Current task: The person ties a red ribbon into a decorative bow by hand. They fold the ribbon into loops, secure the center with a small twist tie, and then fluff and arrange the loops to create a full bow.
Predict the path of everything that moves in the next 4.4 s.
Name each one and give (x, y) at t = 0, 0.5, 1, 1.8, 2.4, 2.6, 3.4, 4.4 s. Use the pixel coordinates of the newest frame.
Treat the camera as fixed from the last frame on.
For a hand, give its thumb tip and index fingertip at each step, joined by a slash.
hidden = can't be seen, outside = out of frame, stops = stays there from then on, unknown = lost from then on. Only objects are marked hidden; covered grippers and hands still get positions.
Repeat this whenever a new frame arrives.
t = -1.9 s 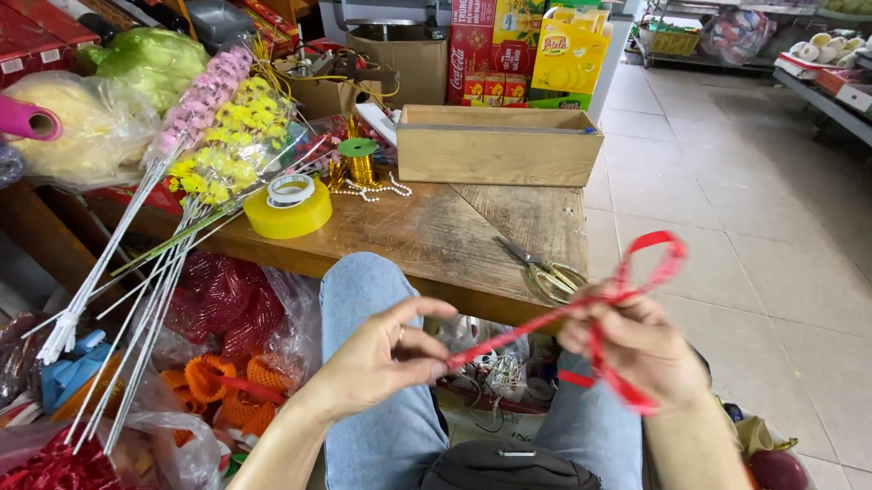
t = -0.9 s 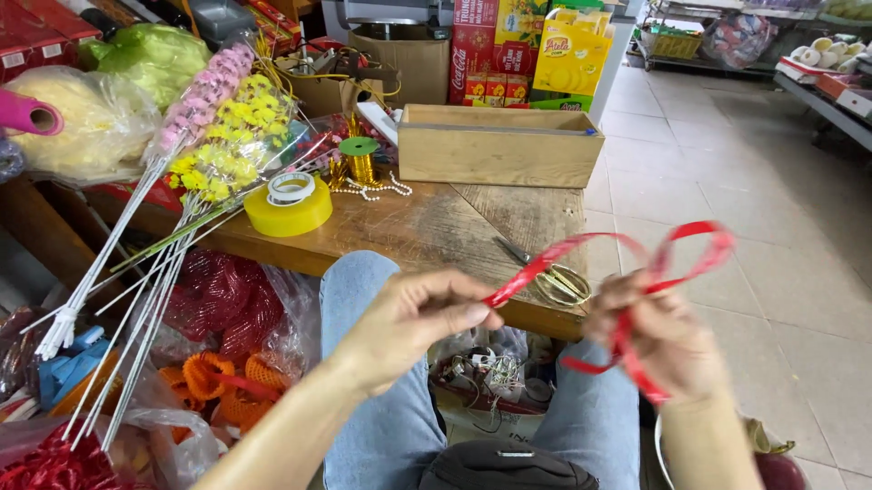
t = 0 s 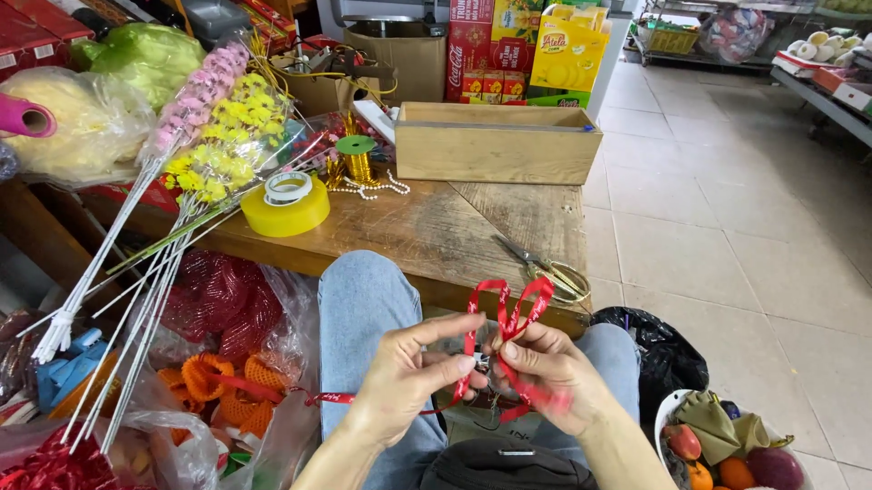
red printed ribbon: (503, 336) (496, 341) (497, 341) (517, 342) (607, 304) (612, 326) (535, 328) (505, 347)
left hand: (476, 364)/(482, 321) (487, 369)/(491, 318) (491, 369)/(495, 319) (488, 357)/(507, 316) (403, 368)/(420, 351) (399, 311)/(413, 300) (431, 302)/(435, 300) (469, 366)/(470, 317)
right hand: (503, 349)/(491, 340) (499, 356)/(479, 341) (499, 355)/(484, 341) (504, 345)/(503, 335) (604, 308)/(604, 304) (624, 326)/(621, 313) (526, 338)/(525, 327) (493, 348)/(490, 344)

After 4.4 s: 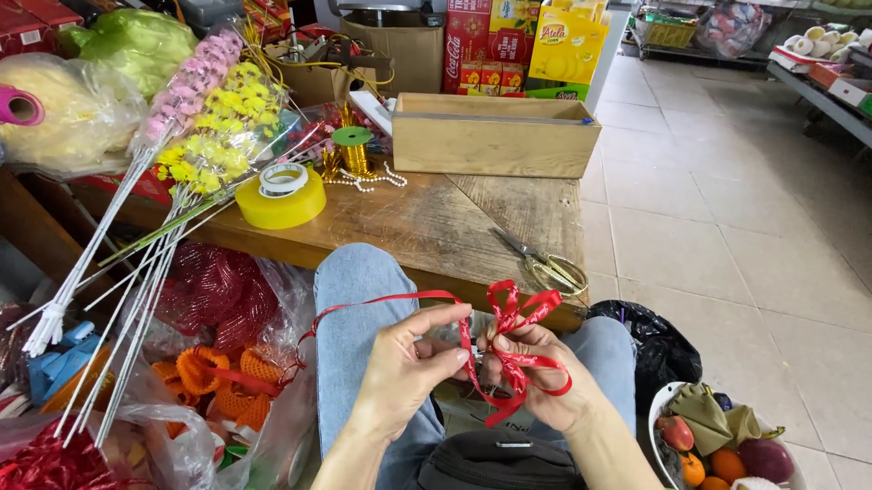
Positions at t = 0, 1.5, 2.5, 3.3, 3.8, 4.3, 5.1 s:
red printed ribbon: (504, 340) (498, 351) (545, 325) (501, 330) (502, 330) (504, 330) (610, 299)
left hand: (468, 359)/(469, 310) (461, 377)/(487, 329) (474, 329)/(495, 311) (481, 354)/(491, 303) (482, 351)/(491, 300) (478, 354)/(502, 305) (400, 353)/(410, 339)
right hand: (493, 341)/(489, 337) (492, 359)/(485, 347) (528, 339)/(526, 330) (489, 340)/(474, 333) (489, 340)/(474, 329) (487, 338)/(483, 331) (604, 300)/(608, 289)

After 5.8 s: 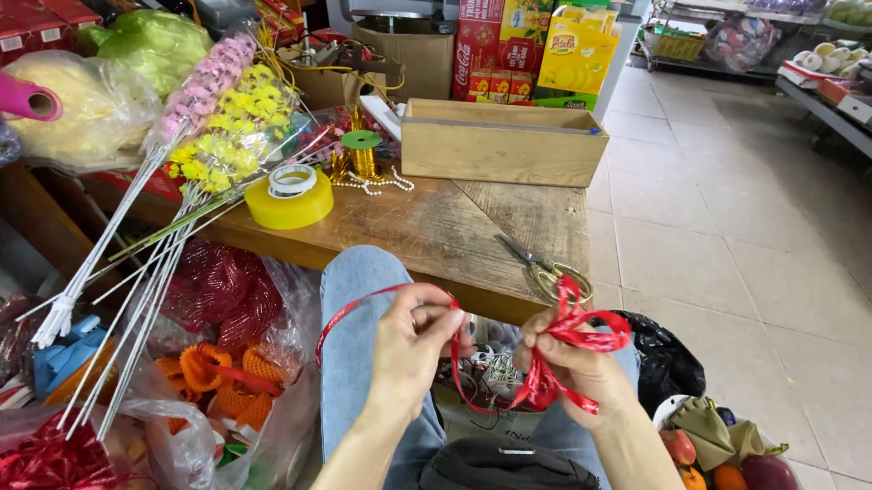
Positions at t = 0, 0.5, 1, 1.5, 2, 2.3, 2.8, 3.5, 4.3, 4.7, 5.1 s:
red printed ribbon: (552, 340) (513, 346) (506, 349) (505, 353) (563, 338) (620, 313) (518, 336) (507, 340) stops
left hand: (461, 315)/(451, 307) (477, 364)/(487, 319) (485, 368)/(492, 317) (460, 354)/(467, 320) (447, 346)/(459, 336) (452, 327)/(471, 327) (459, 363)/(475, 316) (482, 371)/(484, 316) (488, 372)/(493, 315) (485, 371)/(493, 320) (470, 360)/(497, 316)
right hand: (539, 342)/(539, 332) (499, 355)/(495, 348) (495, 358)/(480, 351) (527, 362)/(506, 361) (564, 356)/(584, 331) (607, 302)/(600, 303) (505, 344)/(501, 333) (490, 351)/(484, 340) (492, 349)/(481, 337) (490, 350)/(485, 340) (486, 347)/(485, 324)

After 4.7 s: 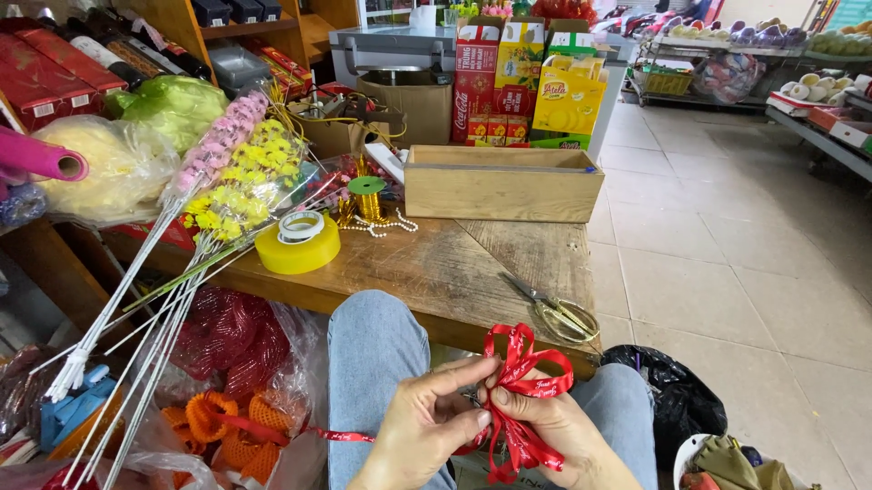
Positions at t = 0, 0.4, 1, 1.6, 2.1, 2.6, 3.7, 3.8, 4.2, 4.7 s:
red printed ribbon: (507, 384) (504, 382) (582, 345) (564, 381) (506, 389) (496, 395) (548, 414) (555, 383) (560, 366) (506, 385)
left hand: (489, 418)/(495, 364) (473, 407)/(498, 362) (399, 413)/(424, 402) (435, 354)/(433, 334) (453, 403)/(460, 368) (471, 413)/(472, 362) (439, 412)/(457, 389) (438, 406)/(458, 381) (444, 375)/(472, 357) (460, 400)/(476, 355)
right hand: (494, 395)/(488, 385) (490, 393)/(488, 368) (574, 347)/(577, 332) (544, 387)/(543, 369) (491, 398)/(490, 388) (482, 406)/(471, 394) (613, 390)/(568, 397) (625, 369)/(577, 368) (553, 373)/(547, 360) (491, 395)/(486, 379)

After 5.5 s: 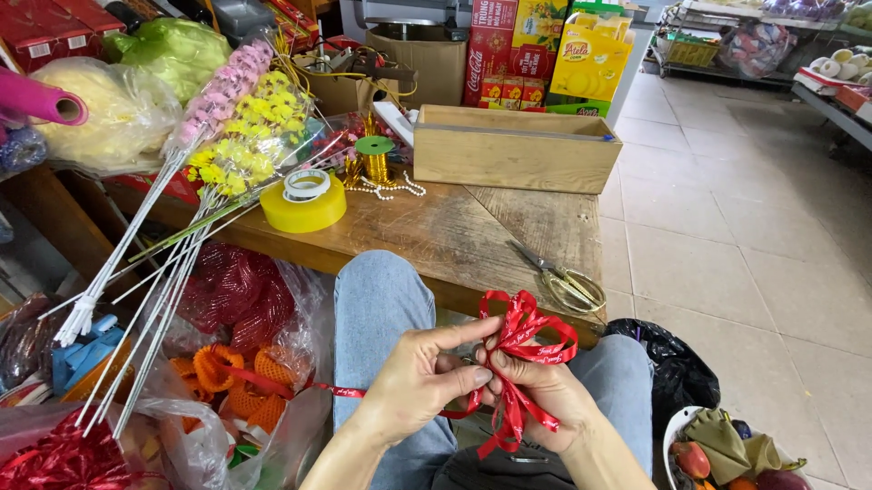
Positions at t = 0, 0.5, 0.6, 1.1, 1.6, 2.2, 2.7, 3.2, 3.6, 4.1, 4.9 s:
red printed ribbon: (508, 350) (544, 334) (563, 326) (637, 346) (561, 352) (525, 359) (512, 359) (507, 361) (522, 368) (571, 347) (578, 340)
left hand: (487, 376)/(500, 321) (462, 360)/(478, 323) (459, 373)/(472, 352) (407, 311)/(419, 298) (471, 327)/(446, 310) (468, 358)/(469, 342) (483, 376)/(488, 336) (492, 377)/(493, 337) (466, 360)/(467, 346) (469, 361)/(483, 350) (437, 346)/(467, 322)
right hand: (494, 358)/(484, 351) (523, 335)/(524, 327) (548, 322)/(551, 308) (625, 342)/(634, 329) (542, 360)/(540, 344) (509, 363)/(506, 351) (499, 366)/(491, 355) (497, 368)/(483, 359) (525, 373)/(510, 374) (626, 334)/(586, 312) (556, 345)/(556, 346)

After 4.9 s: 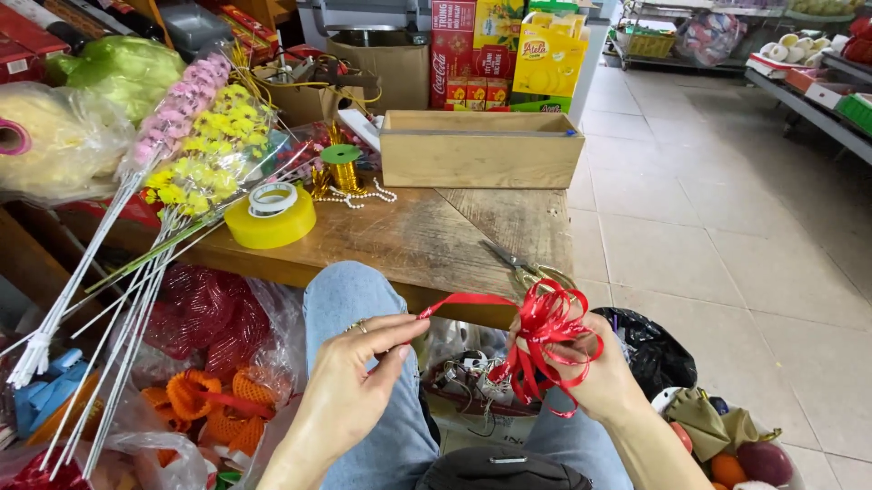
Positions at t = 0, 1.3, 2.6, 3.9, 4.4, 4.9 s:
red printed ribbon: (540, 333) (527, 341) (480, 359) (561, 321) (534, 340) (495, 353)
left hand: (403, 351)/(431, 325) (408, 352)/(432, 325) (461, 398)/(460, 335) (351, 335)/(359, 327) (438, 318)/(445, 316) (446, 367)/(451, 340)
right hand: (519, 340)/(520, 341) (509, 349)/(508, 336) (468, 371)/(458, 359) (548, 325)/(546, 313) (516, 350)/(513, 336) (480, 359)/(475, 345)

